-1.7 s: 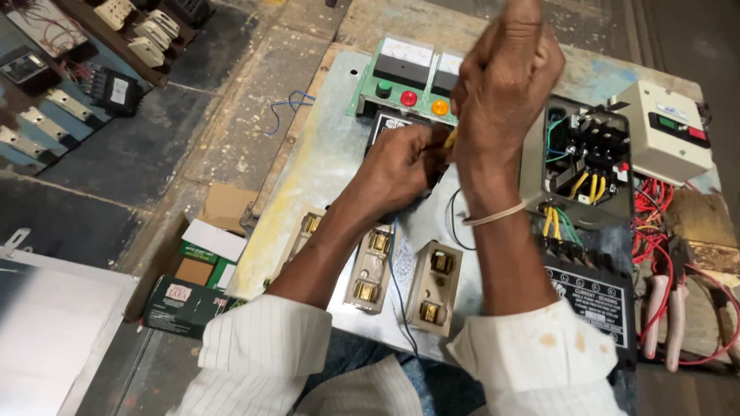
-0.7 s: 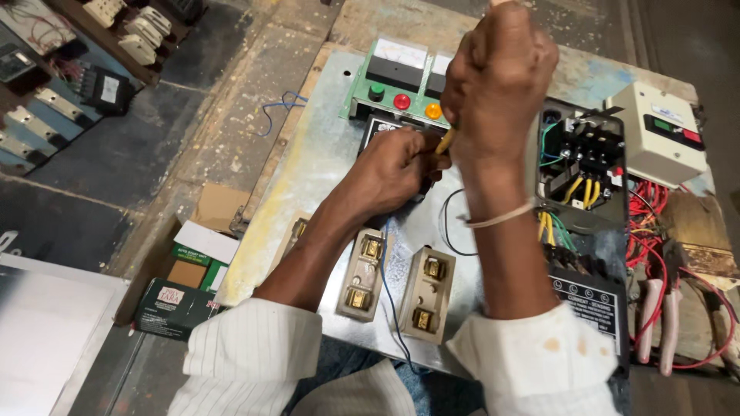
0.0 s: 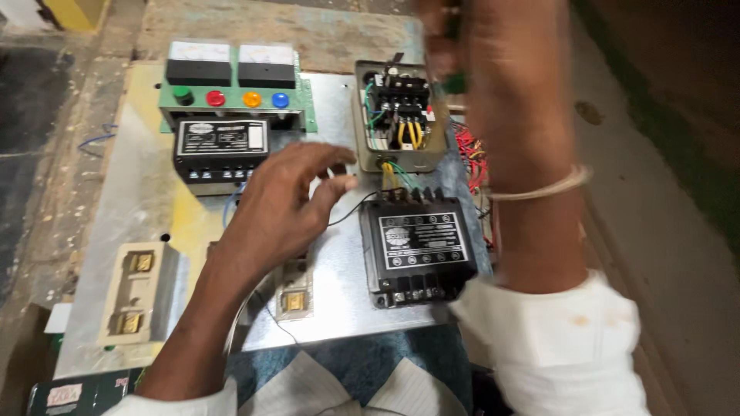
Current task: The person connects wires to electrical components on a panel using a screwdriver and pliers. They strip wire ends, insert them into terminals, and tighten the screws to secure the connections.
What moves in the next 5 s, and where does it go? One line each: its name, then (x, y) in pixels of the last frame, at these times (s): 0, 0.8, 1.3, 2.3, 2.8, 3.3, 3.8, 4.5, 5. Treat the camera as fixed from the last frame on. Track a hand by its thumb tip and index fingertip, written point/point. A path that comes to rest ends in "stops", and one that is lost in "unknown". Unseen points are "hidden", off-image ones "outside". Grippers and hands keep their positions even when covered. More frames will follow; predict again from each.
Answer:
green-handled screwdriver with yellow shaft: (454, 83) (466, 135) (469, 151) (436, 211) (450, 195) (443, 234) (398, 227) (462, 279) (516, 252)
thin blue wire: hidden hidden (390, 120) (320, 186) (329, 192) (337, 216) (339, 208) (412, 246) (419, 248)
left hand: (348, 180)/(346, 159) (379, 236)/(381, 221) (372, 166)/(381, 163) (255, 155)/(266, 159) (256, 155)/(263, 170) (290, 164)/(302, 162) (329, 221)/(340, 217) (373, 266)/(390, 250) (396, 262)/(404, 252)
right hand: outside/(449, 23) (466, 142)/(471, 139) (427, 153)/(431, 148) (401, 221)/(396, 206) (420, 207)/(409, 202) (423, 256)/(404, 239) (376, 213)/(369, 186) (438, 235)/(432, 259) (434, 255)/(441, 240)

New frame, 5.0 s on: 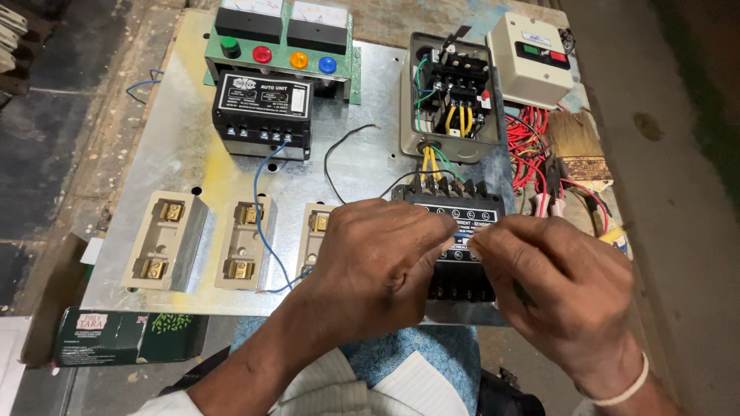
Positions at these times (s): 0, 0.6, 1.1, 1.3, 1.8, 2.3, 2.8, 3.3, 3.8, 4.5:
green-handled screwdriver with yellow shaft: (584, 254) (524, 293) (585, 255) (544, 304) (555, 288) (540, 310) (622, 219) (497, 154) stops
pink-handled pliers: (550, 196) (550, 196) (550, 196) (550, 196) (550, 196) (550, 196) (550, 196) (550, 196) (595, 193) (604, 235)
thin blue wire: (460, 235) (471, 252) (472, 253) (476, 258) (476, 256) (479, 276) (469, 241) (459, 211) hidden hidden
left hand: (433, 246)/(445, 237) (438, 274)/(457, 253) (437, 278)/(456, 256) (445, 280)/(461, 262) (443, 277)/(454, 268) (449, 294)/(445, 291) (452, 240)/(443, 246) (445, 222)/(440, 228) (467, 212)/(458, 222) (458, 215)/(464, 208)
right hand: (474, 245)/(487, 230) (503, 245)/(485, 266) (483, 257)/(495, 244) (486, 261)/(493, 255) (494, 267)/(493, 265) (492, 277)/(500, 281) (677, 138)/(649, 132) (538, 119)/(531, 111) (532, 227)/(563, 209) (559, 286)/(566, 249)

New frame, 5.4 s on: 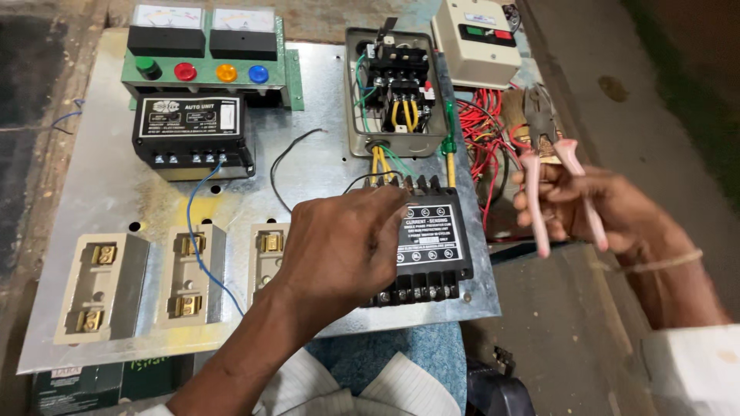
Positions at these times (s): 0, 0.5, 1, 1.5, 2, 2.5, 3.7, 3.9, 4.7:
pink-handled pliers: (549, 156) (558, 197) (515, 243) (516, 242) (513, 246) (510, 301) (514, 307) (516, 271) (498, 313)
left hand: (390, 219)/(405, 199) (395, 219)/(411, 214) (394, 222)/(416, 210) (387, 230)/(412, 212) (391, 232)/(409, 219) (384, 233)/(402, 236) (386, 225)/(410, 227) (380, 229)/(400, 220) (384, 248)/(403, 253)
right hand: (556, 193)/(522, 175) (577, 234)/(544, 229) (526, 270)/(523, 213) (542, 272)/(531, 212) (548, 274)/(533, 210) (511, 330)/(495, 320) (522, 344)/(499, 334) (512, 312)/(500, 268) (502, 339)/(483, 337)

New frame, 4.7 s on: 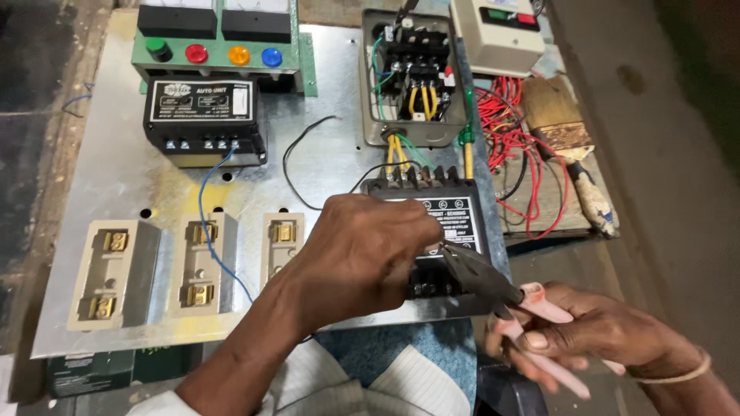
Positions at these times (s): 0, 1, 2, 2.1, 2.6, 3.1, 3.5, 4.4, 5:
green-handled screwdriver with yellow shaft: (467, 135) (467, 135) (426, 40) (356, 22) (183, 43) (73, 65) (98, 63) (119, 61) (160, 67)
pink-handled pliers: (517, 310) (512, 160) stops
thin blue wire: hidden (229, 183) (255, 256) (253, 254) (253, 256) (256, 258) (254, 261) (260, 269) (260, 275)
left hand: (402, 240)/(421, 245) (159, 112)/(172, 112) (205, 181)/(224, 178) (206, 181)/(225, 179) (201, 168)/(215, 174) (203, 171)/(216, 177) (203, 173)/(216, 178) (208, 166)/(217, 168) (210, 168)/(221, 167)
right hand: (521, 336)/(500, 334) (512, 112)/(530, 105) outside outside outside/(274, 13) outside/(191, 11) outside/(182, 4) outside (193, 24)/outside

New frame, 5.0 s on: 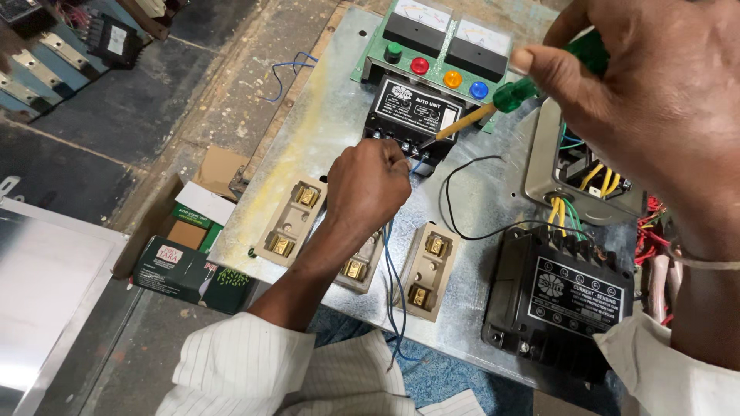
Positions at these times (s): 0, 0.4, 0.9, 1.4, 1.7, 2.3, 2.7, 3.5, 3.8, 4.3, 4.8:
green-handled screwdriver with yellow shaft: (509, 98) (507, 102) (506, 104) (505, 104) (506, 104) (507, 105) (509, 104) (498, 99) (537, 91) (581, 132) (564, 118)
right hand: (523, 65)/(556, 34) (527, 76)/(552, 64) (518, 58)/(545, 59) (520, 63)/(544, 64) (520, 57)/(548, 59) (523, 60)/(545, 68) (529, 60)/(544, 71) (498, 58)/(532, 12) (583, 70)/(586, 70) (636, 75)/(612, 99) (603, 85)/(591, 88)

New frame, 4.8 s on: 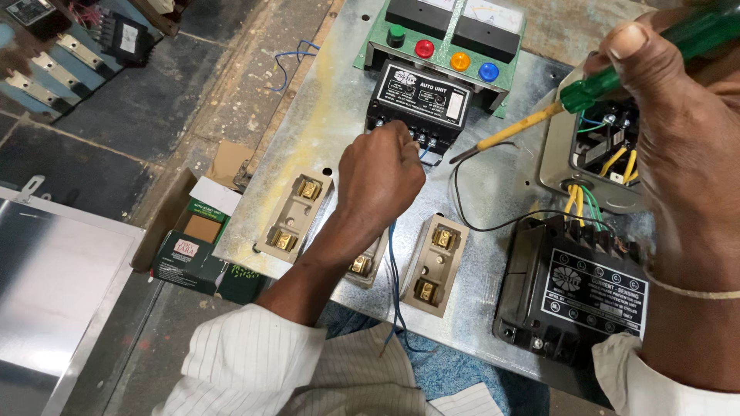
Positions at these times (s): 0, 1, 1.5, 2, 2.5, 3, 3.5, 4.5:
green-handled screwdriver with yellow shaft: (576, 97) (512, 50) (490, 53) (469, 59) (486, 59) (458, 60) (479, 89) (482, 79)
thin blue wire: (394, 274) (396, 269) (394, 264) (395, 264) (397, 260) (410, 253) stops
left hand: (409, 147)/(411, 150) (417, 146)/(412, 152) (416, 142)/(408, 153) (414, 144)/(414, 146) (423, 140)/(416, 146) (451, 95)/(454, 91) (459, 115)/(454, 121) (475, 111)/(476, 117)
right hand: (619, 58)/(605, 62) outside/(541, 14) (485, 6)/(520, 13) (475, 12)/(489, 3) (466, 23)/outside (465, 2)/outside outside/(506, 12) outside/(535, 9)

